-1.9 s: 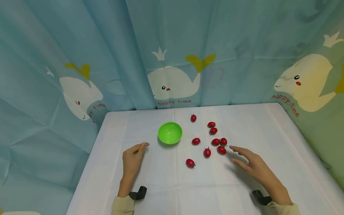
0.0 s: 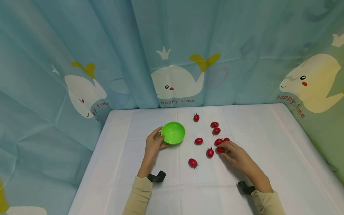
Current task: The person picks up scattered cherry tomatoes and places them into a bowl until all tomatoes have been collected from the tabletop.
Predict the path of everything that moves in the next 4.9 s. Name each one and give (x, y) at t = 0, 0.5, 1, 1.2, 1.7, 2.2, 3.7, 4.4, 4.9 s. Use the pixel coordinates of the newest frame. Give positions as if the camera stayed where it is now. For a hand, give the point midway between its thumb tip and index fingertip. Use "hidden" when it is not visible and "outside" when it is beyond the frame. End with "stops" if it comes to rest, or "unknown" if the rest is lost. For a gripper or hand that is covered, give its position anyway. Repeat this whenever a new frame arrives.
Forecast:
red cherry tomato: (220, 150) (215, 145) (204, 141) (199, 140) (186, 137) (177, 136) (172, 139) (174, 142) (174, 142)
right hand: (220, 152) (214, 147) (204, 144) (198, 143) (185, 140) (176, 139) (171, 140) (176, 139) (182, 142)

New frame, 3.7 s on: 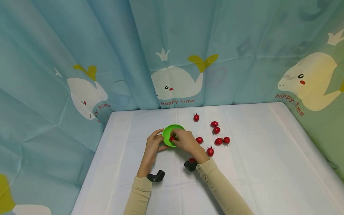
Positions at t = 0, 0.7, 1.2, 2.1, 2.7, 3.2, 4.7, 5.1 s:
red cherry tomato: (192, 160) (192, 160) (192, 160) (192, 160) (192, 161) (190, 154) (178, 136) (178, 140)
right hand: (171, 140) (176, 139) (182, 142) (190, 159) (190, 163) (189, 155) (176, 136) (177, 138)

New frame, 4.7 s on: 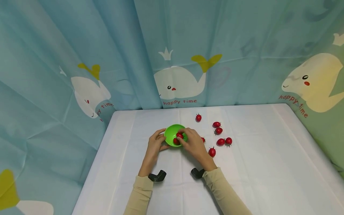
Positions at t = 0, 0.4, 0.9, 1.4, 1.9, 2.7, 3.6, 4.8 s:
red cherry tomato: (203, 140) (203, 140) (203, 140) (203, 140) (203, 140) (199, 136) (182, 134) (182, 139)
right hand: (178, 136) (179, 138) (181, 137) (191, 129) (195, 132) (195, 137) (180, 134) (179, 139)

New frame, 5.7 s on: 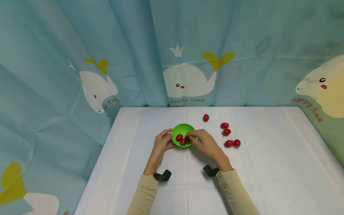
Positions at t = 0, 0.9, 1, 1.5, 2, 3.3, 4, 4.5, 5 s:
red cherry tomato: (226, 132) (226, 132) (226, 132) (226, 132) (226, 133) (222, 132) (213, 130) (203, 133) (193, 135)
right hand: (187, 138) (211, 128) (215, 128) (227, 129) (226, 132) (223, 132) (213, 129) (202, 132) (192, 135)

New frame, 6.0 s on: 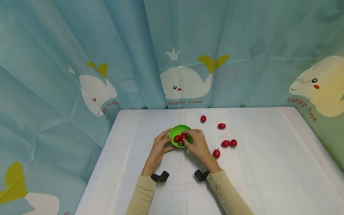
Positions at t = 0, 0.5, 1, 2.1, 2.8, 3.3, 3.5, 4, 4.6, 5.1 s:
red cherry tomato: (216, 153) (216, 153) hidden (215, 155) (212, 154) (210, 156) (208, 157) (202, 155) (194, 142) (186, 133)
right hand: (183, 137) (186, 138) (203, 143) (213, 156) (212, 156) (208, 159) (207, 159) (201, 158) (193, 144) (185, 134)

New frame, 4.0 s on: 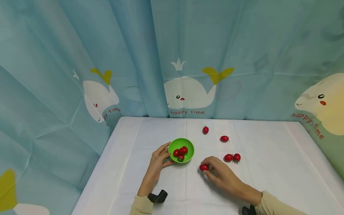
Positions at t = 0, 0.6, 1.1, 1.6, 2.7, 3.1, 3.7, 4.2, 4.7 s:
red cherry tomato: (204, 167) (195, 153) (188, 144) (185, 144) (181, 148) (181, 148) (179, 145) stops
right hand: (203, 170) (194, 156) (186, 144) (183, 145) (181, 149) (182, 148) (183, 148) (201, 147) (221, 142)

